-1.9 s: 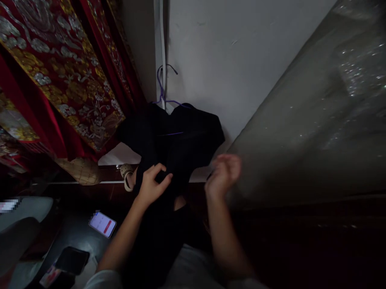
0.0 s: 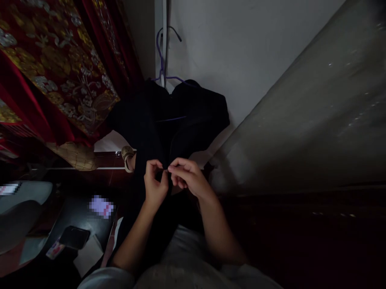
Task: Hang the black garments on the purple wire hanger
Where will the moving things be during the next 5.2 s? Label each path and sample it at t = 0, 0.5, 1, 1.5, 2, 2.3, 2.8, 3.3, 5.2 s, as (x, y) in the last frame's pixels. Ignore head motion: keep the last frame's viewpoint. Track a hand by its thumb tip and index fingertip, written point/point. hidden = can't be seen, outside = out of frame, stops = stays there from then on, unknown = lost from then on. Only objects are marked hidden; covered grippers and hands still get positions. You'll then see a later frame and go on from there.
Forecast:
black zip-up garment: (166, 149) (154, 147) (162, 153) (149, 155) (155, 172) (163, 179) (162, 187) (153, 177) (163, 152)
left hand: (167, 170)/(162, 167) (171, 167)/(171, 162) (173, 100)/(172, 99) (87, 121)/(93, 122) (133, 144)/(136, 145) (164, 145)/(165, 146) (164, 164)/(156, 164) (122, 152)/(118, 153) (137, 80)/(132, 86)
right hand: (167, 167)/(170, 172) (172, 79)/(173, 103) (173, 90)/(182, 103) (165, 139)/(171, 145) (163, 164)/(165, 157) (166, 157)/(166, 153) (196, 142)/(211, 153) (172, 119)/(170, 114) (231, 88)/(206, 101)

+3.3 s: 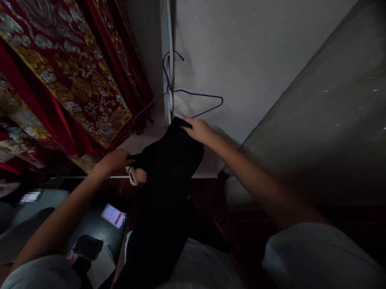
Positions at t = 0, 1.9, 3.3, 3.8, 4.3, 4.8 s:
black zip-up garment: (164, 185) (174, 160) (164, 199) (169, 193) (171, 157) (170, 169)
purple wire hanger: (169, 92) (169, 92) (160, 155) (159, 146) (197, 66) (175, 87)
left hand: (133, 160)/(129, 161) (148, 95)/(143, 100) (169, 154)/(162, 159) (173, 130)/(161, 135) (135, 123)/(139, 108) (171, 155)/(170, 139)
right hand: (182, 127)/(179, 123) (240, 96)/(215, 109) (175, 158)/(169, 128) (177, 154)/(171, 122) (204, 111)/(220, 79) (192, 130)/(195, 106)

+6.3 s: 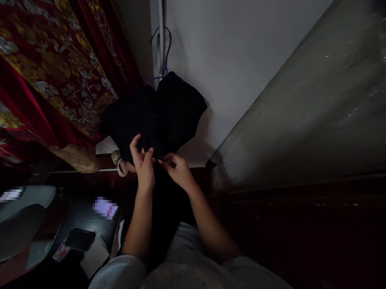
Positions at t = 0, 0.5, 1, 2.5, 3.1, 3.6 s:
black zip-up garment: (160, 149) (157, 144) (159, 145) (159, 143) (159, 157) (152, 156)
left hand: (154, 147)/(139, 135) (150, 148)/(131, 138) (166, 160)/(152, 147) (165, 159)/(168, 159) (167, 92)/(165, 95) unknown
right hand: (160, 162)/(162, 162) (164, 158)/(165, 162) (164, 157)/(162, 164) (170, 121)/(170, 128) (166, 91)/(169, 102) (164, 147)/(165, 153)

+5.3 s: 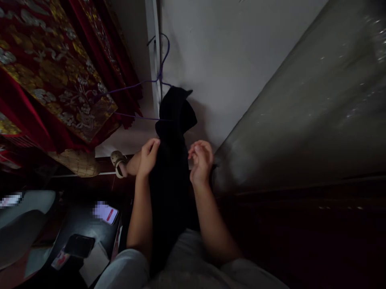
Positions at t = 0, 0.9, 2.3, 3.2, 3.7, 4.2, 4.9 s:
black zip-up garment: (169, 173) (163, 190) (158, 171) (172, 161) (173, 157) (178, 147) (147, 184)
purple wire hanger: (160, 80) (160, 80) (173, 72) (160, 76) (164, 77) (169, 58) (125, 141)
right hand: (194, 146)/(193, 147) (187, 138)/(189, 134) (191, 119)/(194, 123) unknown

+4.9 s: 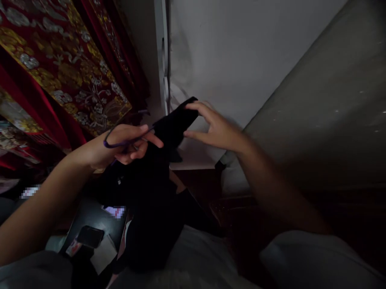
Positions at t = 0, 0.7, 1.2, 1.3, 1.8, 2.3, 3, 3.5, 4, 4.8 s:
black zip-up garment: (154, 181) (158, 149) (170, 149) (171, 147) (163, 151) (166, 149) (162, 148) (164, 154) (158, 158) (172, 177)
purple wire hanger: (134, 138) (139, 72) (162, 76) stops
left hand: (152, 120)/(159, 146) (113, 90)/(89, 55) (166, 151)/(165, 146) (175, 158)/(171, 157) (182, 165)/(171, 155) (174, 165)/(175, 160) (180, 165)/(187, 162) (173, 88)/(165, 93) (116, 142)/(128, 149) (175, 146)/(194, 137)
right hand: (184, 134)/(180, 116) (210, 70)/(212, 87) (242, 80)/(239, 94) (237, 91)/(238, 92) (178, 160)/(183, 157) (180, 160)/(184, 165) (170, 87)/(176, 92) (168, 100)/(178, 104) (170, 147)/(177, 153) (185, 158)/(182, 156)

